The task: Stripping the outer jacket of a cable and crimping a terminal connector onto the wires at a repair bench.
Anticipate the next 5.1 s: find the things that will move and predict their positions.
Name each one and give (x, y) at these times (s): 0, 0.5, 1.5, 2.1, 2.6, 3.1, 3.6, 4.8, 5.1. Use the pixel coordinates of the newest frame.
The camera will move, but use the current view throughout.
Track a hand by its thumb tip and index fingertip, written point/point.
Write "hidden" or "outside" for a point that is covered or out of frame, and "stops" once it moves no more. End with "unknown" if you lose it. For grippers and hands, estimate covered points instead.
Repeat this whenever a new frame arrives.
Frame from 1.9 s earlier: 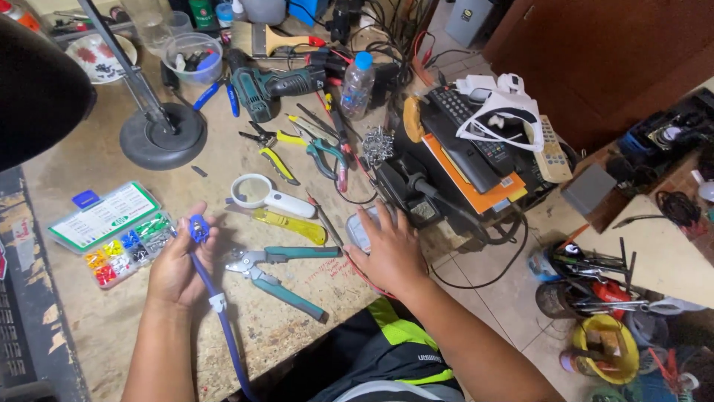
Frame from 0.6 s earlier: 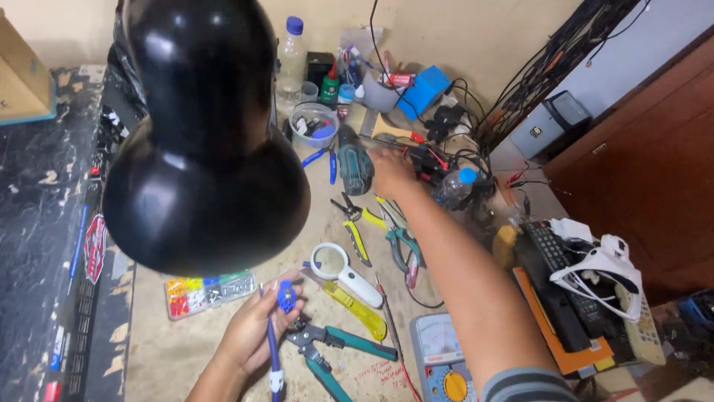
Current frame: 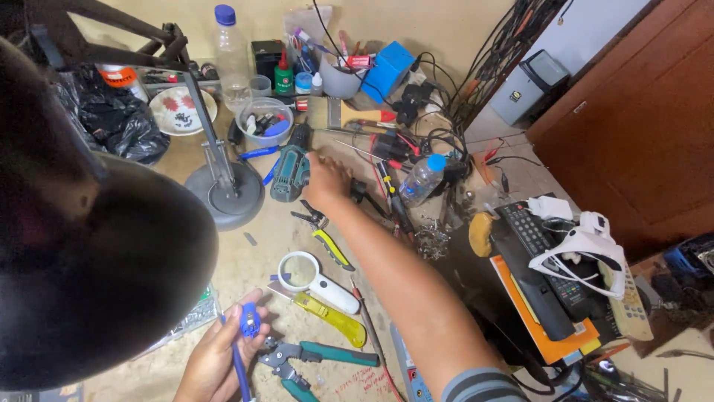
blue cable with white collar: (241, 374) outside outside outside outside outside stops
teal cordless drill: (296, 173) (311, 184) stops
red and black screwdriver: (379, 145) (357, 138) (389, 171) (372, 381) (365, 382) (359, 354) (350, 334) (348, 344) (345, 352)
right hand: (306, 186)/(309, 154) (365, 145)/(369, 144) (402, 131)/(402, 120) (301, 351)/(292, 343) (295, 351)/(287, 342) (295, 336)/(288, 333) (286, 324)/(281, 323) (281, 334)/(273, 335) (276, 337)/(268, 338)

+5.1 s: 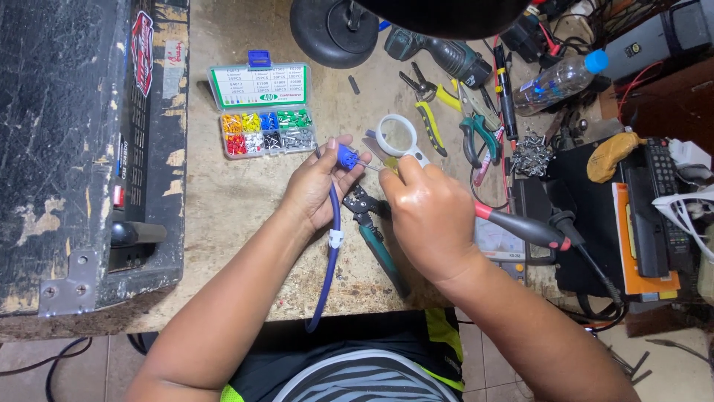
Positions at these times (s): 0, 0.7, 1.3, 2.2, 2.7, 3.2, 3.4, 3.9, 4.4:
red and black screwdriver: (481, 210) (471, 224) (497, 223) (493, 212) (490, 207) (494, 208) (494, 208) (494, 205) (495, 200)
right hand: (396, 179)/(386, 178) (393, 186)/(384, 178) (410, 188)/(400, 180) (410, 180)/(399, 177) (409, 178)/(397, 175) stops

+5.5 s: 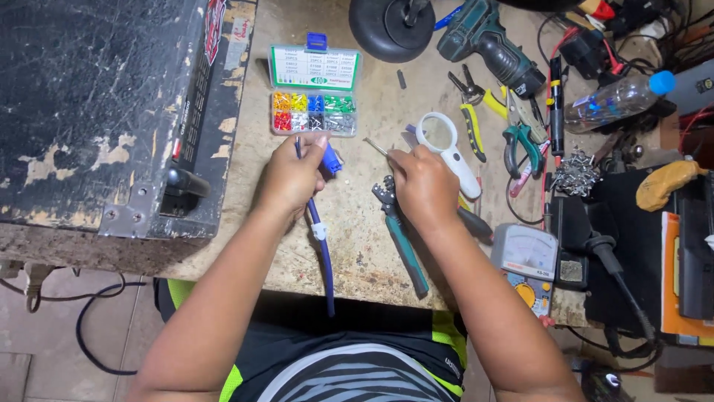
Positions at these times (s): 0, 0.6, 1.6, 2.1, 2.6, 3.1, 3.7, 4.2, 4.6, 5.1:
blue plastic connector: (331, 160) (323, 161) (323, 146) stops
blue cable with white collar: (320, 236) (315, 235) (318, 274) (325, 280) (326, 282) (324, 308) (333, 302) (330, 298) stops
red and black screwdriver: (460, 212) (438, 196) stops
green needle-nose pliers: (519, 135) (519, 135) (519, 135) (519, 135) (519, 135) (519, 135) (523, 137) (531, 134) (397, 273) (381, 279)
small metal terminal contact: hidden (349, 181) (356, 204) (362, 224) (357, 231) (356, 255) (351, 242) (347, 232) (342, 228) (341, 225)
left hand: (321, 139)/(325, 139) (312, 146)/(303, 140) (350, 207)/(328, 173) (359, 226)/(329, 179) (357, 232)/(348, 211) (352, 253)/(359, 255) (341, 237)/(346, 243) (343, 228)/(349, 232) (334, 226)/(341, 230) (334, 224)/(338, 229)
right hand: (397, 163)/(391, 158) (366, 182)/(369, 174) (362, 197)/(355, 206) (363, 225)/(359, 230) (360, 237)/(358, 238) (362, 261)/(357, 256) (500, 157)/(518, 155) (542, 157)/(540, 160) (404, 289)/(402, 301) (385, 294)/(395, 309)

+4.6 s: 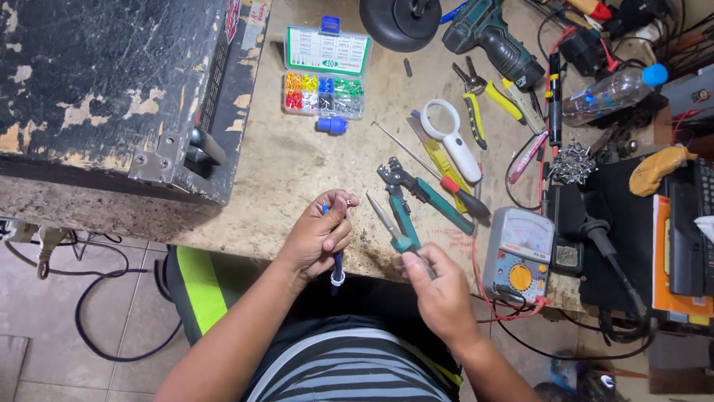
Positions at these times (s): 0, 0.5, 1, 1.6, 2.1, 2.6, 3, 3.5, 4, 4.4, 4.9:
green needle-nose pliers: (402, 242) (385, 249) (386, 252) (386, 252) (388, 249) (387, 254) (392, 250) (402, 243) (403, 243) (401, 245) (460, 198)
small metal terminal contact: (349, 201) (348, 199) (348, 203) (346, 207) (347, 205) (348, 208) (349, 204) (365, 193) (360, 195) stops
left hand: (342, 198)/(348, 203) (342, 197)/(345, 201) (345, 200)/(350, 209) (342, 201)/(345, 211) (342, 201)/(345, 209) (345, 203)/(347, 213) (346, 202)/(351, 209) (361, 198)/(368, 193) (354, 195)/(365, 190) (356, 196)/(364, 192) (348, 188)/(355, 194)
right hand: (408, 257)/(405, 270) (390, 262)/(399, 278) (391, 265)/(396, 281) (392, 263)/(391, 277) (394, 262)/(398, 275) (396, 261)/(393, 281) (401, 258)/(403, 279) (414, 244)/(415, 271) (412, 249)/(416, 275) (408, 252)/(405, 277) (459, 210)/(460, 227)

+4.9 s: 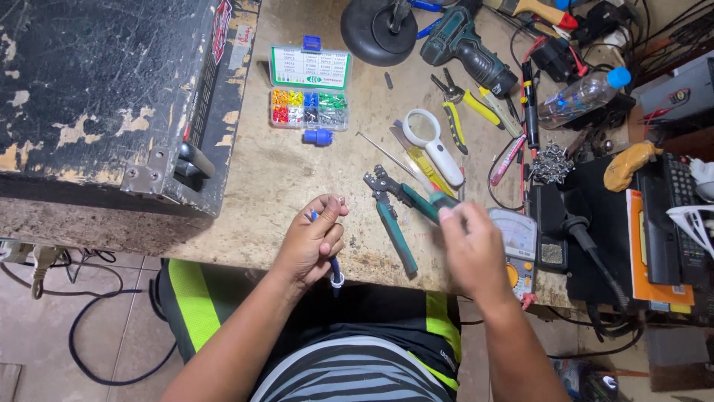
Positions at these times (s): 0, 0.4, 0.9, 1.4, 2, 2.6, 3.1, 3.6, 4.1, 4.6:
blue plastic connector: (318, 137) (318, 137) (318, 137) (320, 138) (327, 138) (339, 135) (348, 140) (390, 217) (385, 203) (381, 196)
blue cable with white collar: (336, 268) (334, 255) (339, 255) (326, 231) (327, 230) (333, 241) (335, 236) (339, 252) (334, 253) (334, 247)
green needle-nose pliers: (442, 201) (473, 159) stops
small metal terminal contact: (343, 200) (346, 181) (364, 191) (393, 190) (405, 202) (405, 204) (410, 211) (414, 210) (407, 206) (398, 196)
left hand: (334, 196)/(342, 202) (341, 180)/(347, 183) (363, 190)/(366, 194) (327, 146)/(289, 143) (331, 147)/(276, 130) (346, 149)/(290, 116) (360, 146)/(304, 123) (393, 223)/(374, 178) (380, 201)/(363, 176) (378, 197)/(372, 179)
right hand: (442, 213)/(444, 229) (463, 171)/(480, 174) (368, 195)/(363, 188) (397, 190)/(394, 186) (410, 206)/(408, 199) (408, 205)/(404, 202) (412, 210)/(408, 208) (415, 208)/(412, 206) (412, 206)/(408, 199) (404, 195)/(401, 186)

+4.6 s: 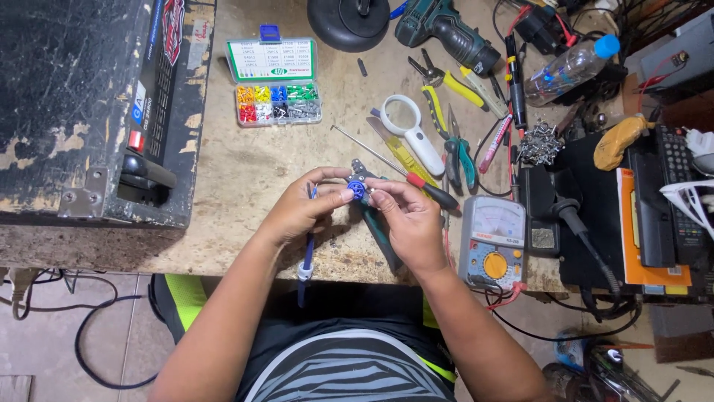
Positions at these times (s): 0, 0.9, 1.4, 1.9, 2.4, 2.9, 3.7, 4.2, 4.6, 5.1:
blue plastic connector: (357, 190) (355, 187) (354, 191) (352, 189) (353, 185) (327, 175) (303, 171) stops
left hand: (350, 193)/(345, 173) (354, 197)/(337, 166) (354, 198)/(338, 167) (352, 197)/(336, 166) (354, 199)/(333, 165) (329, 186)/(308, 168) (306, 181)/(290, 169) (312, 186)/(290, 171) stops
right hand: (376, 189)/(372, 180) (367, 192)/(365, 186) (364, 195)/(358, 189) (363, 199)/(362, 193) (363, 199)/(358, 195) (364, 190)/(365, 179) (321, 179)/(316, 173) (329, 180)/(326, 176) (328, 181)/(326, 178) (332, 188)/(326, 180)

